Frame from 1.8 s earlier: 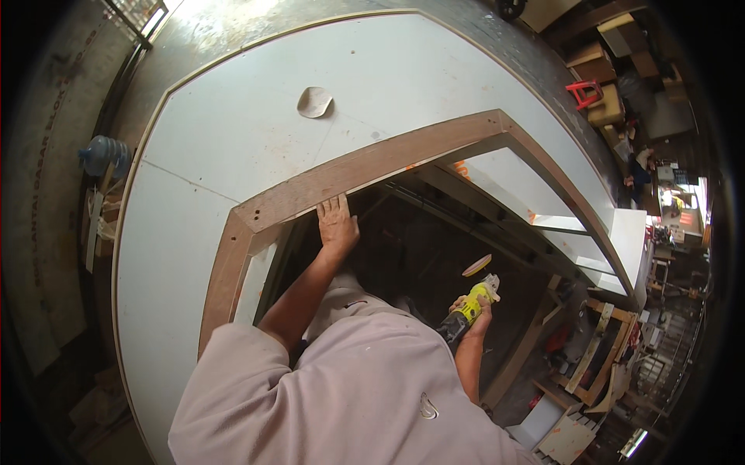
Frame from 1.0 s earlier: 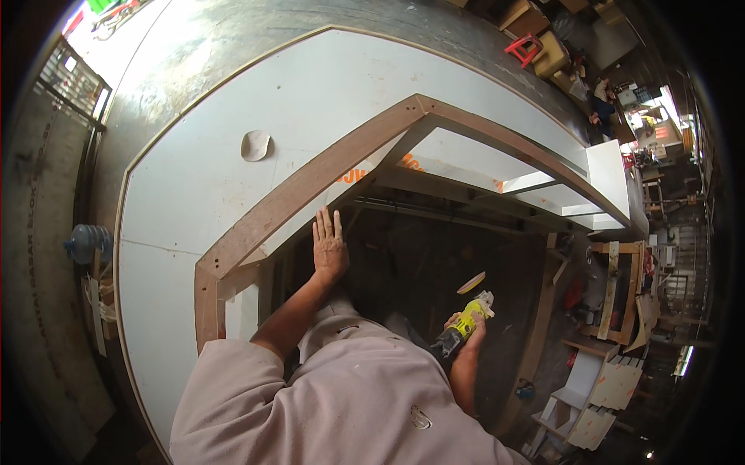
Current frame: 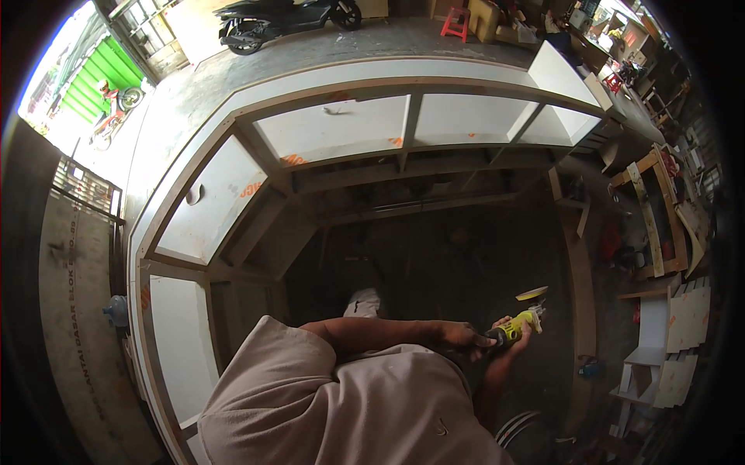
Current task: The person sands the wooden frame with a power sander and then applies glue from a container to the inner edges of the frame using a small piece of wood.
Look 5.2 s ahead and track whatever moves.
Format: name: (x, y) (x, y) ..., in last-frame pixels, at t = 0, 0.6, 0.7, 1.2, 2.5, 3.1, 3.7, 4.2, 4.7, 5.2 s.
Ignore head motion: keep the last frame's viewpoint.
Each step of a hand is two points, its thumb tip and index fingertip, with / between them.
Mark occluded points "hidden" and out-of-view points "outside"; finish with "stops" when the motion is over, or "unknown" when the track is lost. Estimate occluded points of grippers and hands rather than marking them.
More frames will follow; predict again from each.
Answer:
yellow power sander: (518, 324) (538, 315) (545, 308) (518, 302) (483, 304) (488, 294) stops
left hand: (492, 339)/(476, 355) (529, 343)/(511, 343) (532, 338)/(516, 330) (494, 337)/(483, 319) (452, 369)/(425, 361) (460, 374)/(436, 374) (624, 388)/(605, 334) unknown
right hand: (525, 322)/(511, 318) (546, 317)/(534, 308) (548, 309)/(537, 304) (511, 298)/(511, 300) (481, 301)/(477, 303) (504, 298)/(506, 303) (515, 304)/(516, 300) (494, 300)/(492, 298) (498, 332)/(495, 330) (449, 388)/(444, 385)

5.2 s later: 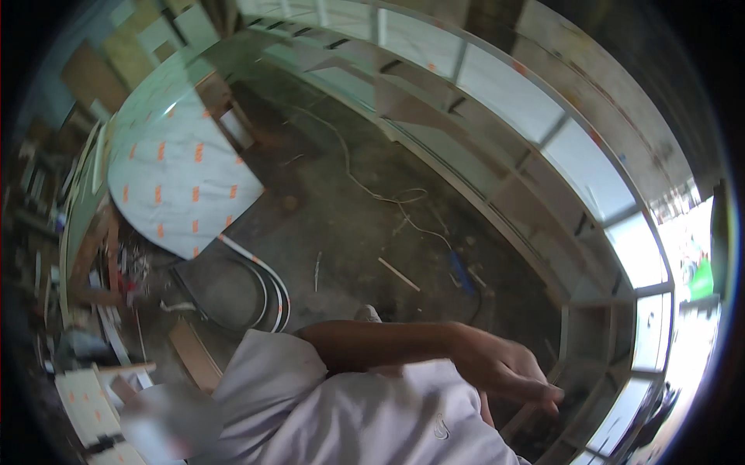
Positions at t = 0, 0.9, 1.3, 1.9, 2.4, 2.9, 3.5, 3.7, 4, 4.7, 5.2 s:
left hand: (548, 384)/(535, 409) (365, 290)/(387, 296) (270, 134)/(296, 116) (134, 96)/(183, 42) (134, 68)/(172, 26) (88, 156)/(115, 129) (44, 259)/(37, 239) (42, 262)/(36, 247) (33, 254)/(32, 238) (60, 273)/(60, 272) (75, 295)/(78, 298)
right hand: (468, 363)/(471, 361) (475, 259)/(475, 259) (439, 234)/(440, 235) (414, 207)/(414, 206) (341, 145)/(342, 146) (289, 165)/(291, 166) (185, 213)/(188, 214) (184, 219)/(187, 219) (186, 216)/(188, 216) (134, 253)/(137, 253) (90, 247)/(92, 246)

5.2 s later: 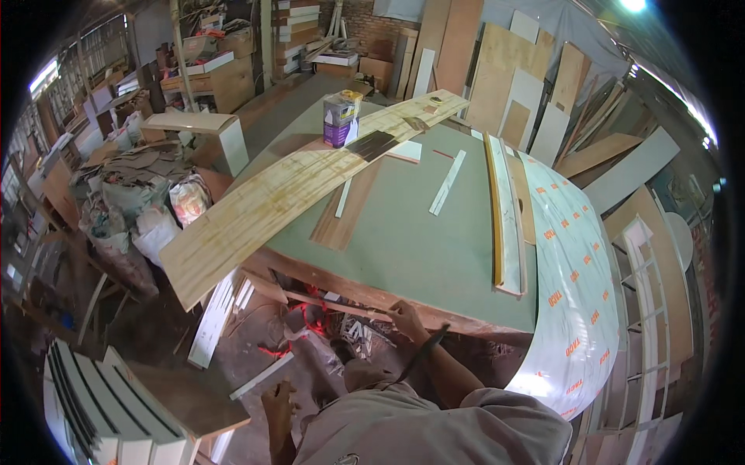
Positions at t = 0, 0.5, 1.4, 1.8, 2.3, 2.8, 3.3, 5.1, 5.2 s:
purple and white glue can: (341, 120) (341, 120) (341, 120) (341, 120) (341, 120) (341, 120) (341, 117) outside outside
small flat wooden glue spreader: (416, 123) (416, 123) (419, 131) (413, 115) (378, 80) (326, 105) (342, 82) hidden hidden
left hand: (288, 379)/(293, 393) (321, 261)/(312, 267) (367, 207)/(361, 195) (369, 211)/(361, 202) (362, 218)/(354, 212) (288, 284)/(283, 286) (294, 244)/(280, 239) outside outside
right hand: (389, 311)/(392, 311) (422, 189)/(422, 192) (427, 132)/(431, 139) (417, 114)/(422, 115) (380, 86)/(379, 84) (334, 110)/(338, 105) (343, 86)/(341, 87) outside outside

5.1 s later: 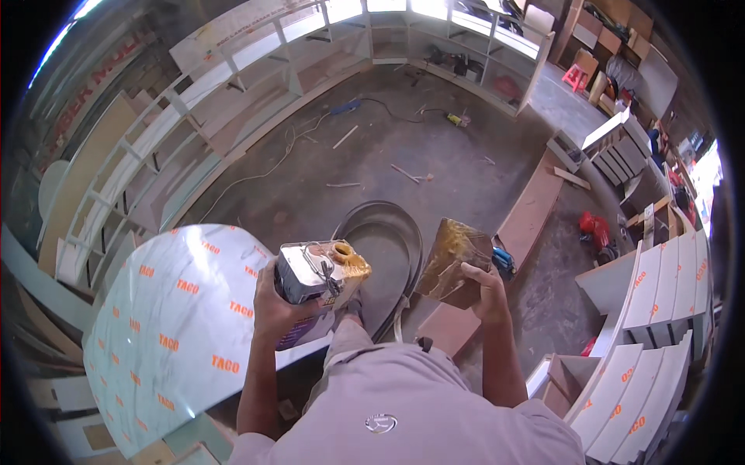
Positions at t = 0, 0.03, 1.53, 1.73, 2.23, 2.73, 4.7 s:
purple and white glue can: (317, 287) (314, 277) hidden (322, 61) (330, 24) outside outside
small flat wooden glue spreader: (456, 263) (450, 256) (357, 89) (354, 73) (362, 32) (384, 28) outside
right hand: (465, 268)/(461, 250) (459, 259)/(455, 243) (359, 90)/(355, 89) (357, 74)/(355, 74) (369, 36)/(366, 32) (387, 29)/(384, 28) outside

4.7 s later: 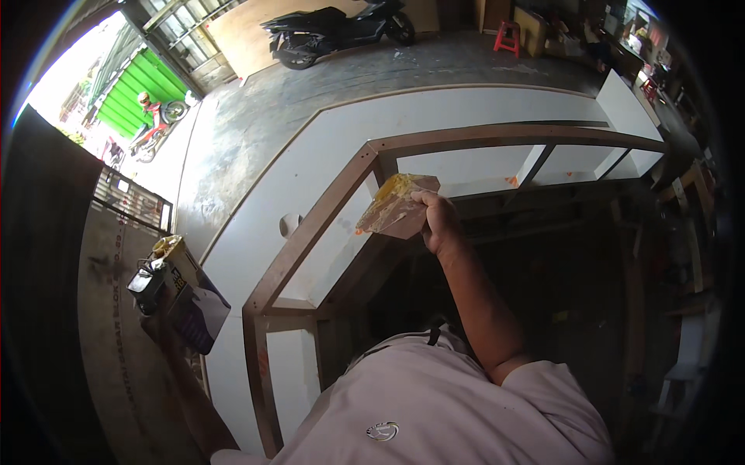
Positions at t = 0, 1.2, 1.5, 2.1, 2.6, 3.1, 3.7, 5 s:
purple and white glue can: (180, 295) (229, 293) (227, 297) (222, 290) (205, 278) stops
small flat wooden glue spreader: (397, 206) (387, 188) (375, 183) (395, 201) (384, 198) (395, 195) (388, 204) (379, 208)
left hand: (162, 295)/(152, 294) (223, 305)/(201, 291) (224, 315)/(205, 297) (209, 293)/(203, 290) (261, 260)/(261, 266) (258, 253)/(263, 277) (258, 252)/(257, 279) (253, 255)/(250, 282)
right hand: (419, 192)/(411, 187) (399, 177)/(397, 184) (382, 171)/(383, 180) (400, 198)/(403, 204) (381, 217)/(386, 210) (392, 215)/(396, 200) (381, 223)/(387, 204) (377, 228)/(380, 207)

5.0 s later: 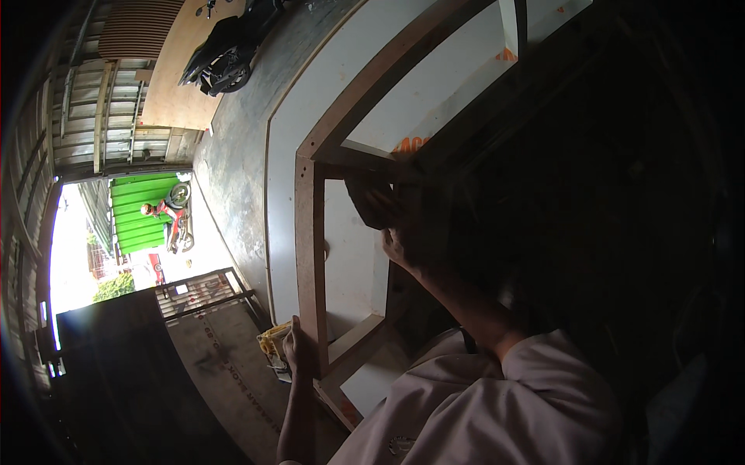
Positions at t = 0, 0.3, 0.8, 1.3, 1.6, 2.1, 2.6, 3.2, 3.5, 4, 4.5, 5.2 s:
small flat wooden glue spreader: (372, 200) (391, 196) (409, 197) (386, 215) (408, 203) (413, 207) (419, 199) (397, 201) (411, 203) (406, 202) (402, 198) (354, 207)
left hand: (292, 320)/(307, 342) (291, 321)/(309, 336) (293, 325)/(308, 332) (287, 330)/(305, 348) (284, 333)/(298, 353) (282, 337)/(299, 336) (289, 337)/(297, 336) (288, 328)/(306, 348) (290, 331)/(301, 344) (289, 329)/(301, 339) (294, 332)/(296, 330) (292, 321)/(305, 341)
right hand: (385, 220)/(373, 200) (400, 215)/(394, 198) (413, 213)/(406, 198) (403, 228)/(392, 211) (414, 222)/(411, 208) (416, 223)/(417, 214) (423, 220)/(430, 214) (395, 225)/(400, 227) (408, 220)/(417, 229) (407, 224)/(414, 229) (405, 214)/(410, 204) (365, 221)/(347, 198)

